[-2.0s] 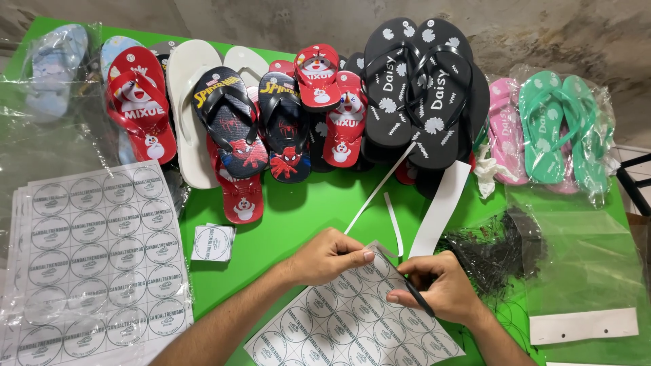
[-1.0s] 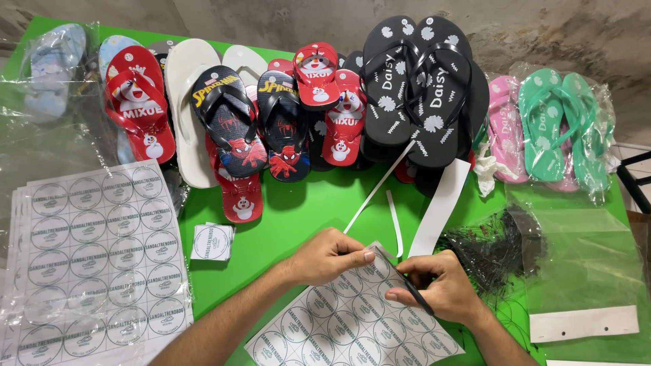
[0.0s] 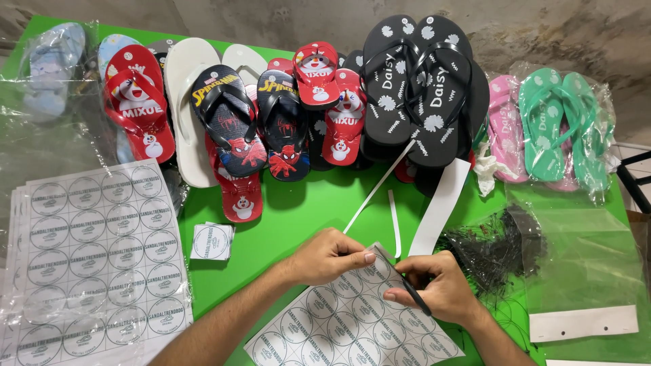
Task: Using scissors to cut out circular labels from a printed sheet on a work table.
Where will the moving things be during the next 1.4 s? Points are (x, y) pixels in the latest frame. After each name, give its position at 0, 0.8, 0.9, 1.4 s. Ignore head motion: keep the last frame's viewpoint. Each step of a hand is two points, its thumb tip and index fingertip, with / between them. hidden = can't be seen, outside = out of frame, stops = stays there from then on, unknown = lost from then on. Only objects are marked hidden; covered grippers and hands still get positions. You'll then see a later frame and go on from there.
right hand: (385, 297)/(395, 282) (383, 298)/(396, 284) (383, 298)/(394, 282) (393, 286)/(394, 273)

